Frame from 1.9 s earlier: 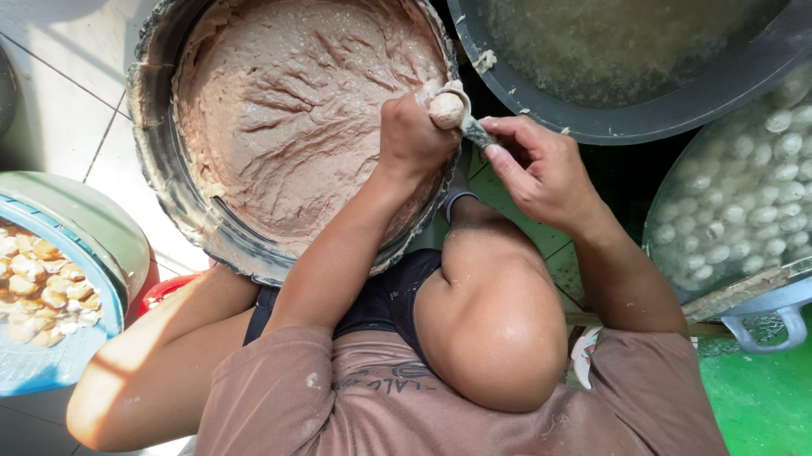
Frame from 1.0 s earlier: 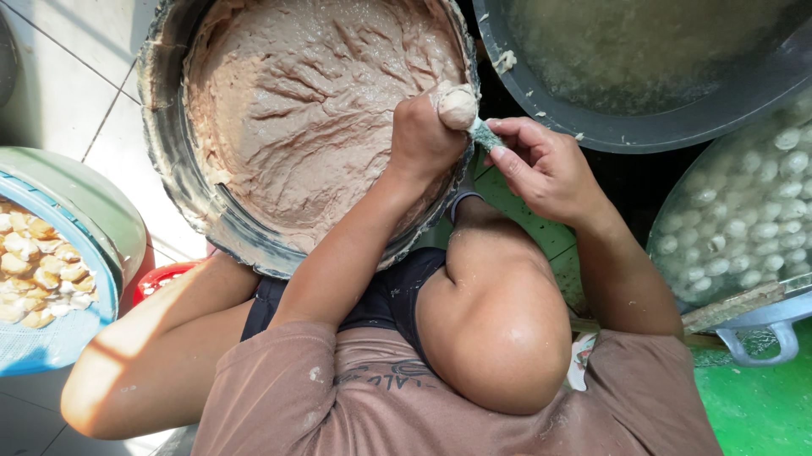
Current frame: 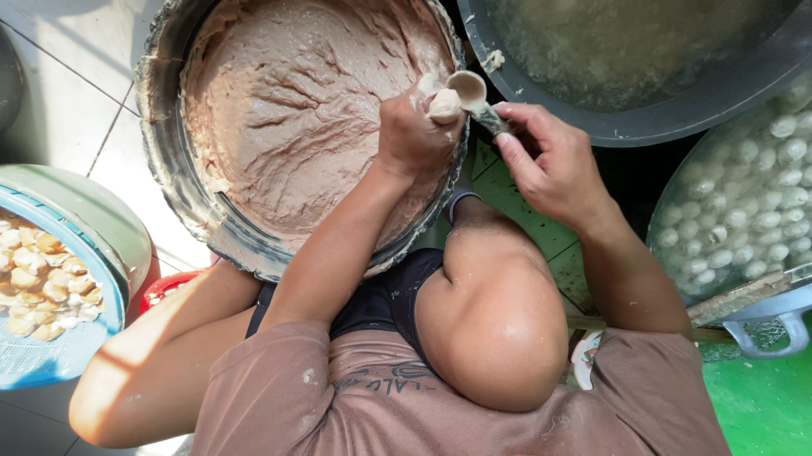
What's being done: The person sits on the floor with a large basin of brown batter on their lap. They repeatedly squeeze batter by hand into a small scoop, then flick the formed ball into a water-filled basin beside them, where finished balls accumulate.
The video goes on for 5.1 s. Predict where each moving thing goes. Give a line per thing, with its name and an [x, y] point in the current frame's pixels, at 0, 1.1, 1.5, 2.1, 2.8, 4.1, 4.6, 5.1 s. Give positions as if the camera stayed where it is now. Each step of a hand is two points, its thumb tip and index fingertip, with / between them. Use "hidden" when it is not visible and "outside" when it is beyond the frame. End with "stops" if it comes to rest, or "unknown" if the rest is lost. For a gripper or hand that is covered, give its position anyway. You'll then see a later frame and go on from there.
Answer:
small round scoop with wrapped handle: [478, 104] [468, 122] [544, 39] [485, 88] [545, 39] [469, 127] [601, 49] [481, 112]
left hand: [468, 106]/[452, 93] [463, 108]/[448, 101] [463, 108]/[448, 102] [429, 71]/[372, 37] [461, 97]/[445, 95] [447, 104]/[443, 104] outside/[322, 27] [462, 109]/[444, 94]
right hand: [504, 140]/[501, 114] [495, 149]/[480, 121] [554, 85]/[557, 47] [507, 126]/[496, 91] [555, 86]/[557, 68] [497, 154]/[483, 124] [604, 95]/[618, 59] [511, 147]/[503, 113]

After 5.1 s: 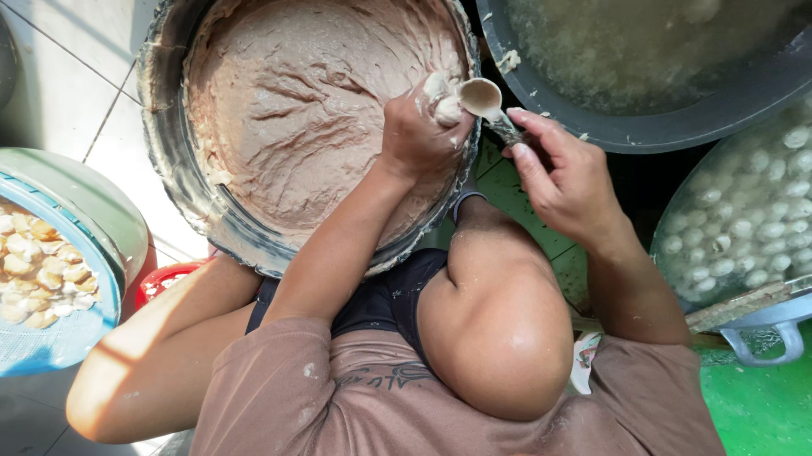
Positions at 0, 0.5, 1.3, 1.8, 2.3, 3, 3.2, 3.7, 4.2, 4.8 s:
small round scoop with wrapped handle: [492, 113] [516, 74] [481, 125] [572, 47] [482, 122] [505, 104] [485, 122] [576, 50] [483, 126] [529, 87]
left hand: [472, 108]/[455, 92] [467, 105]/[437, 93] [482, 107]/[467, 101] [471, 105]/[455, 96] [464, 107]/[451, 98] [479, 105]/[460, 98] [483, 104]/[471, 100] [478, 101]/[456, 95] [467, 103]/[452, 93] [469, 99]/[459, 95]
right hand: [521, 148]/[513, 114] [534, 118]/[535, 76] [506, 152]/[500, 129] [577, 80]/[584, 56] [508, 151]/[497, 128] [531, 133]/[530, 109] [511, 152]/[506, 123] [578, 94]/[586, 63] [508, 153]/[495, 128] [549, 121]/[542, 91]

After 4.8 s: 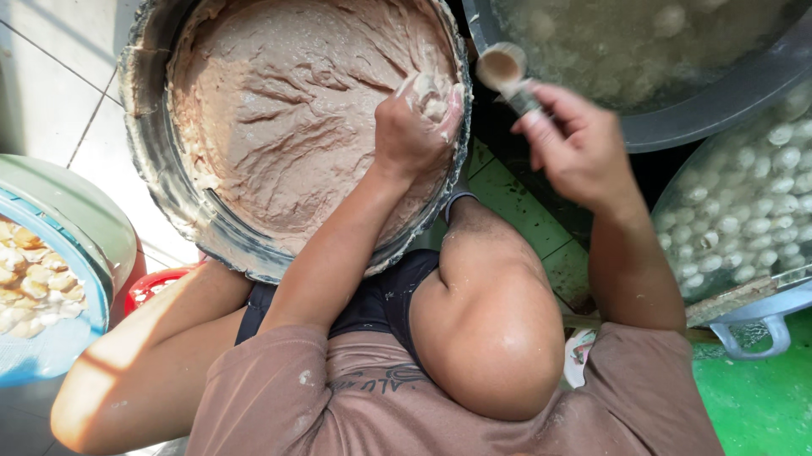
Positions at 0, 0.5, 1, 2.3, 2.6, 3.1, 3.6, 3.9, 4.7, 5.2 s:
small round scoop with wrapped handle: [513, 85] [472, 104] [546, 4] [494, 103] [476, 127] [544, 22] [477, 126] [520, 95] [502, 111] [627, 29]
left hand: [453, 98]/[443, 94] [438, 92]/[383, 53] [448, 97]/[431, 87] [466, 107]/[452, 98] [468, 108]/[453, 102] [451, 102]/[445, 105] [471, 112]/[460, 105] [464, 106]/[441, 105] [464, 103]/[442, 96] [465, 60]/[445, 75]
right hand: [532, 119]/[526, 89] [498, 136]/[483, 105] [559, 42]/[565, 13] [518, 136]/[515, 107] [494, 156]/[478, 136] [553, 54]/[560, 14] [499, 153]/[491, 126] [536, 130]/[535, 99] [519, 145]/[513, 115] [625, 82]/[637, 52]

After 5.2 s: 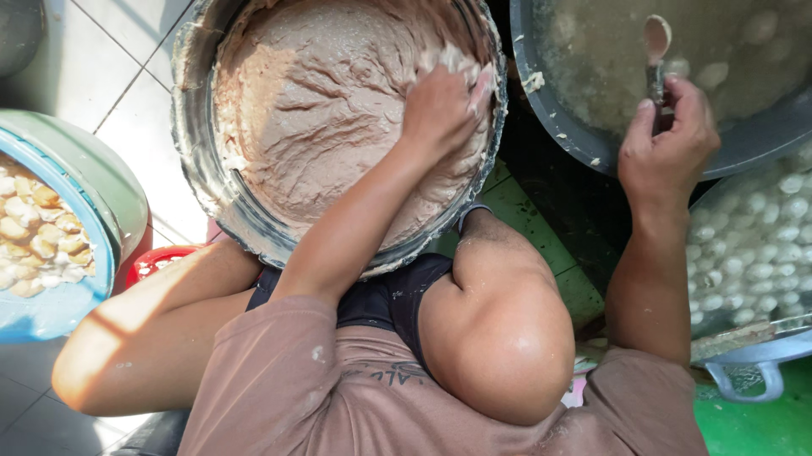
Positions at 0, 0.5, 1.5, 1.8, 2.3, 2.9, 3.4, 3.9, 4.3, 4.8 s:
small round scoop with wrapped handle: [656, 60] [504, 146] [495, 159] [544, 136] [506, 157] [607, 76] [567, 122] [514, 147] [548, 134] [524, 145]
left hand: [495, 70]/[473, 83] [491, 140]/[480, 129] [492, 149]/[481, 145] [482, 137]/[460, 120] [493, 151]/[479, 140] [467, 148]/[445, 121] [486, 136]/[471, 134] [489, 140]/[463, 126] [487, 139]/[475, 131] [479, 140]/[463, 133]
right hand: [648, 110]/[663, 82] [519, 180]/[522, 151] [511, 189]/[508, 159] [550, 172]/[557, 139] [523, 191]/[526, 160] [606, 119]/[622, 85] [573, 155]/[575, 141] [534, 178]/[527, 155] [560, 166]/[559, 141] [539, 180]/[536, 147]

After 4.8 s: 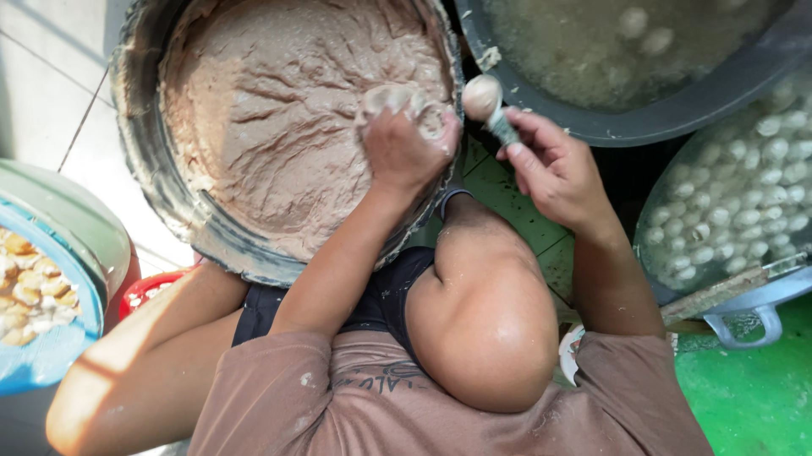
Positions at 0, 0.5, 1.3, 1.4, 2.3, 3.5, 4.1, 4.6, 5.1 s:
small round scoop with wrapped handle: [492, 114] [484, 116] outside outside [531, 28] [510, 55] [507, 30] outside [472, 116]
left hand: [445, 115]/[428, 110] [450, 114]/[438, 109] [452, 108]/[438, 98] [452, 99]/[438, 96] [459, 101]/[438, 86] [452, 98]/[437, 88] [351, 37]/[306, 19] [453, 94]/[412, 79] [470, 101]/[463, 94]
right hand: [513, 149]/[506, 114] [510, 148]/[506, 117] [552, 20]/outside [566, 14]/outside [550, 61]/[556, 25] [533, 92]/[531, 55] [519, 71]/[521, 28] [594, 9]/outside [498, 151]/[490, 111]

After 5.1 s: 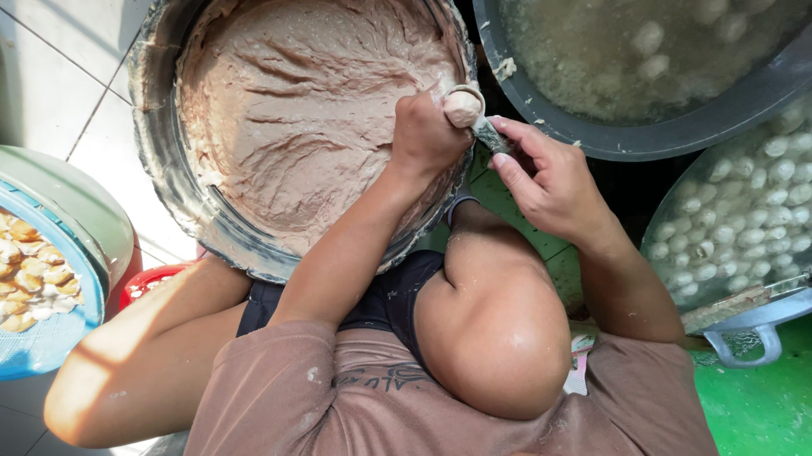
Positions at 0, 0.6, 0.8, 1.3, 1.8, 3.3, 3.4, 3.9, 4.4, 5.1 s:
small round scoop with wrapped handle: [477, 122] [523, 75] [476, 120] [543, 50] [478, 129] [535, 72] [560, 51] [480, 132] [522, 95] [564, 26]
left hand: [475, 108]/[469, 100] [470, 98]/[458, 89] [474, 108]/[460, 103] [470, 106]/[452, 95] [475, 118]/[467, 115] [467, 112]/[447, 100] [469, 111]/[451, 106] [468, 120]/[459, 108] [466, 117]/[454, 106] [458, 122]/[444, 75]
right hand: [501, 156]/[495, 118] [545, 113]/[546, 77] [500, 156]/[495, 119] [553, 91]/[564, 50] [499, 164]/[490, 127] [554, 101]/[561, 70] [568, 90]/[576, 63] [503, 159]/[493, 129] [540, 128]/[539, 92] [567, 71]/[582, 28]

